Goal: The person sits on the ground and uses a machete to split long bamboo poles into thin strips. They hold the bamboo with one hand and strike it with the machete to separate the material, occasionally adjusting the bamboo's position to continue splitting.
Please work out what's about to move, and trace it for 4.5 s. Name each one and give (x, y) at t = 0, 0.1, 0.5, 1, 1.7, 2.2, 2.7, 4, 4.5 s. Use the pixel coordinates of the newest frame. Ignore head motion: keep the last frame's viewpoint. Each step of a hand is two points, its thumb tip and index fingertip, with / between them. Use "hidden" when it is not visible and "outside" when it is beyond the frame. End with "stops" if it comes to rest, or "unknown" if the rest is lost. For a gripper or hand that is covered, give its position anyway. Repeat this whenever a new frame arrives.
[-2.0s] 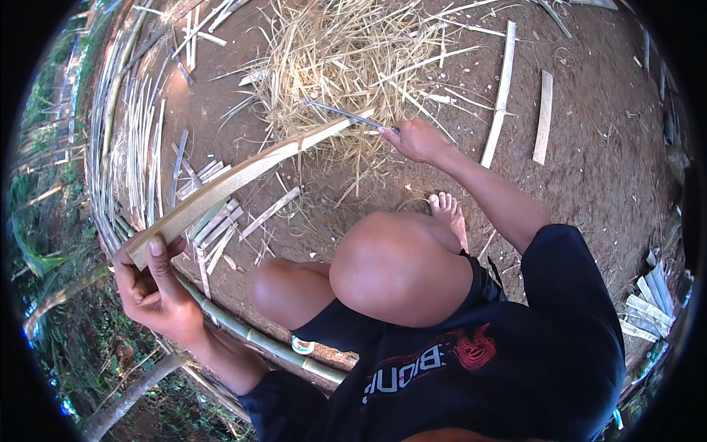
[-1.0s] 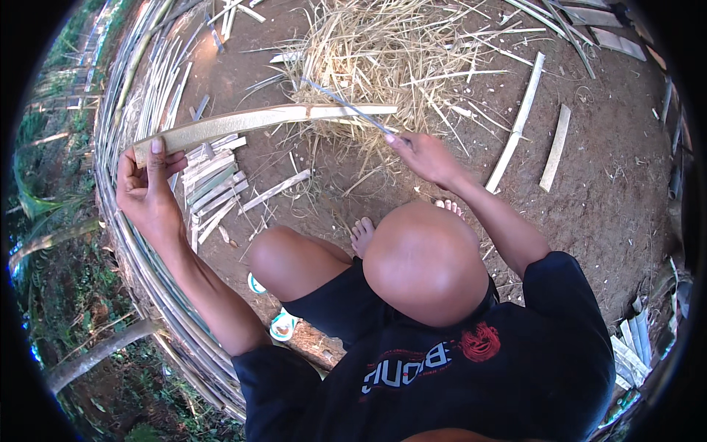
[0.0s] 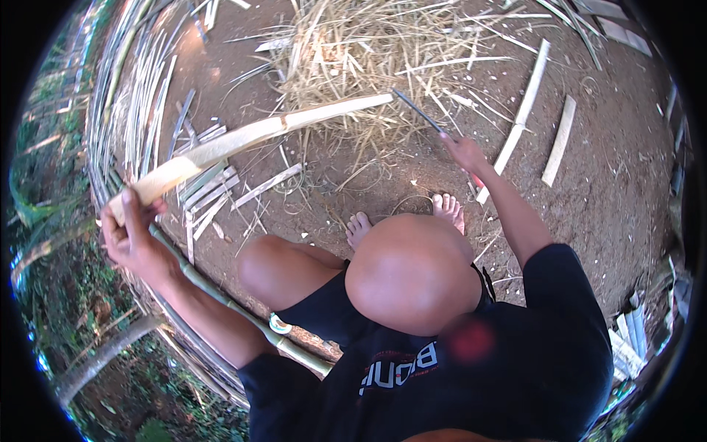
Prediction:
wide bamboo slat: (250, 135) (241, 133) (227, 121) (237, 109) (231, 87) (219, 78) (236, 148) (267, 245) (285, 240)
machete: (431, 123) (435, 131) (440, 146) (438, 85) (424, 70) (396, 41) (337, 12) (299, 177) (318, 175)
left hand: (123, 195)/(127, 192) (119, 186)/(116, 178) (109, 148)/(115, 120) (116, 118)/(115, 93) (131, 84)/(133, 54) (141, 67)/(128, 43) (175, 109)/(159, 77) (291, 242)/(270, 246) (300, 232)/(282, 239)
right hand: (441, 135)/(456, 155) (446, 145)/(458, 167) (453, 164)/(455, 185) (459, 134)/(457, 157) (454, 127)/(451, 151) (451, 119)/(441, 144) (437, 153)/(422, 170) (426, 338)/(431, 303) (440, 336)/(440, 305)

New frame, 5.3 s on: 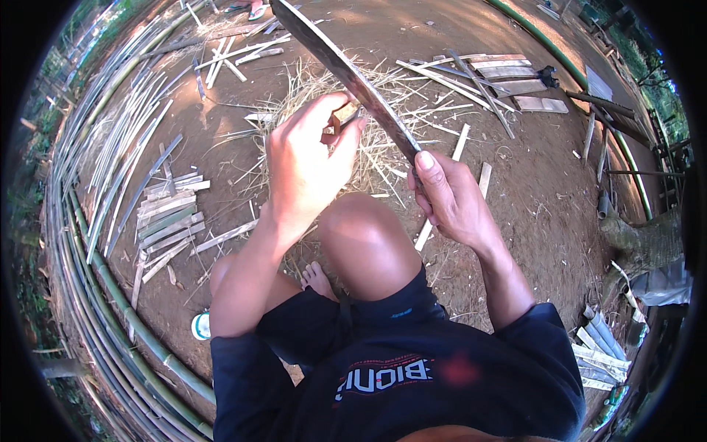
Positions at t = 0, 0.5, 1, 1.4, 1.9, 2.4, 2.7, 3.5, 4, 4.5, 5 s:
wide bamboo slat: (347, 115) (357, 122) (340, 106) (310, 104) (294, 105) (290, 110) (289, 109) (287, 109) (283, 113) (274, 109) (285, 101)
machete: (367, 96) (396, 102) (357, 107) (322, 109) (330, 140) (306, 127) (306, 127) (300, 122) (303, 127) (286, 116) (312, 129)
left hand: (350, 124)/(348, 102) outside (338, 27)/(327, 19) (296, 90)/(276, 88) (271, 87)/(254, 91) (259, 94)/(242, 101) (260, 97)/(246, 100) (259, 97)/(246, 98) (258, 102)/(244, 109) (251, 96)/(240, 98) (251, 79)/(239, 79)
right hand: (421, 155)/(417, 190) (426, 146)/(426, 184) (391, 137)/(393, 169) (354, 136)/(363, 165) (351, 157)/(361, 183) (338, 150)/(340, 171) (337, 145)/(337, 172) (330, 140)/(329, 152) (326, 139)/(333, 165) (316, 134)/(330, 163) (333, 140)/(338, 156)

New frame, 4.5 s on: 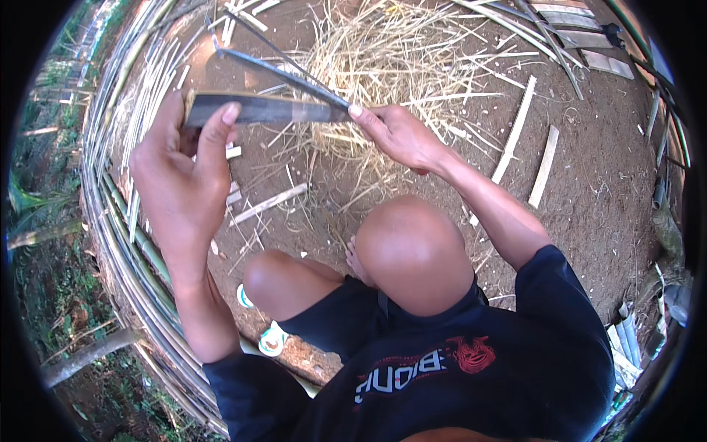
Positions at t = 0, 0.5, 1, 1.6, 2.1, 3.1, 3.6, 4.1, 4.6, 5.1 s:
wide bamboo slat: (274, 110) (293, 88) (281, 73) (309, 49) (309, 52) (291, 85) (297, 166) (340, 193) (343, 196) (339, 191)
machete: (309, 87) (350, 91) (338, 89) (386, 112) (412, 135) (436, 164) (338, 139) (345, 194) (349, 195) (356, 180)
left hand: (232, 104)/(220, 106) (229, 72)/(216, 72) (207, 46)/(202, 48) (230, 9)/(227, 12) (218, 4)/(218, 6) (178, 51)/(195, 46) (221, 206)/(215, 191) (288, 297)/(274, 272) (306, 303)/(288, 286) (276, 300)/(266, 283)
right hand: (353, 110)/(376, 142) (379, 107)/(387, 122) (373, 104)/(379, 122) (401, 117)/(415, 139) (423, 138)/(431, 162) (458, 178)/(461, 200) (386, 179)/(400, 179) (403, 191)/(406, 189) (406, 190)/(406, 188) (408, 186)/(409, 185)

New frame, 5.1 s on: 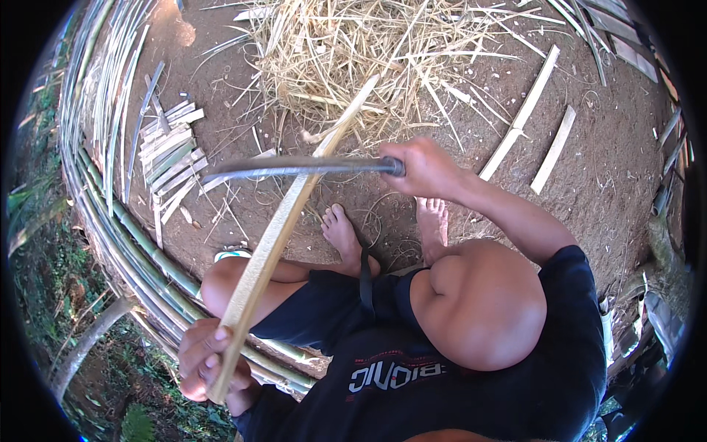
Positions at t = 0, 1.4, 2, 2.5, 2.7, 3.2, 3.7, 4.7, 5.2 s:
wide bamboo slat: (287, 215) (272, 186) (253, 159) (249, 160) (274, 161) (287, 186) (296, 211) (292, 172) (269, 165)
machete: (323, 165) (380, 101) (413, 105) (415, 113) (376, 118) (300, 171) (303, 201) (374, 107) (410, 103)
left hand: (225, 372)/(211, 359) (183, 359)/(168, 333) (119, 340)/(91, 288) (118, 311)/(98, 292) (121, 355)/(131, 341) (140, 397)/(179, 370) outside/(224, 406) (138, 388)/(180, 373) (96, 370)/(137, 343)
right hand: (389, 173)/(390, 172) (422, 130)/(417, 127) (438, 129)/(441, 128) (420, 140)/(429, 148) (400, 156)/(407, 160) (367, 196)/(371, 182) (378, 195)/(367, 186) (413, 133)/(410, 132) (428, 127)/(431, 128)

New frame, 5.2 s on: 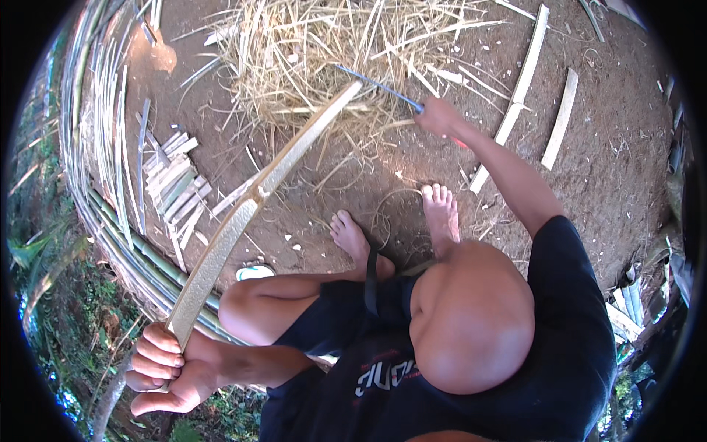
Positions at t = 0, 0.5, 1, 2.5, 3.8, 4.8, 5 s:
wide bamboo slat: (250, 206) (266, 207) (263, 211) (266, 203) (251, 197) (256, 192) (249, 191)
machete: (398, 95) (322, 139) (301, 190) (343, 126) (344, 138) (388, 99) (396, 100)
left hand: (134, 412)/(163, 386) outside/(192, 408) (157, 427)/(187, 400) (149, 405)/(185, 392) (131, 370)/(165, 371) (129, 377)/(165, 375) (120, 367)/(152, 364)
right hand: (421, 117)/(425, 117) (369, 161)/(372, 161) (366, 193)/(366, 189) (390, 149)/(389, 145) (390, 164)/(387, 158) (415, 121)/(415, 124) (420, 125)/(422, 127)

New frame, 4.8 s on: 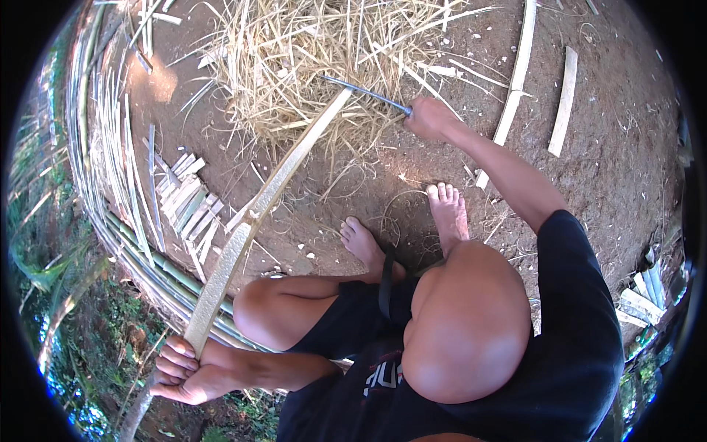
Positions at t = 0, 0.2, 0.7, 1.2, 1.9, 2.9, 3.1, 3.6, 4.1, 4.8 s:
machete: (384, 99) (393, 100) (318, 172) (330, 177) (360, 126) (309, 188) (322, 143) (321, 196) (336, 148) (352, 139)
left hand: (148, 386)/(182, 383) (140, 378)/(170, 374) (150, 375)/(177, 367) (159, 382)/(185, 372) (153, 380)/(180, 373) (156, 380)/(176, 370) (159, 387)/(180, 377) (162, 396)/(185, 384) (161, 393)/(187, 383) (153, 376)/(177, 370)
right hand: (414, 120)/(415, 122) (419, 123)/(423, 125) (368, 181)/(367, 177) (385, 176)/(384, 173) (412, 136)/(407, 133) (363, 200)/(363, 192) (368, 177)/(367, 167) (375, 197)/(375, 191) (382, 171)/(383, 163) (397, 152)/(392, 146)

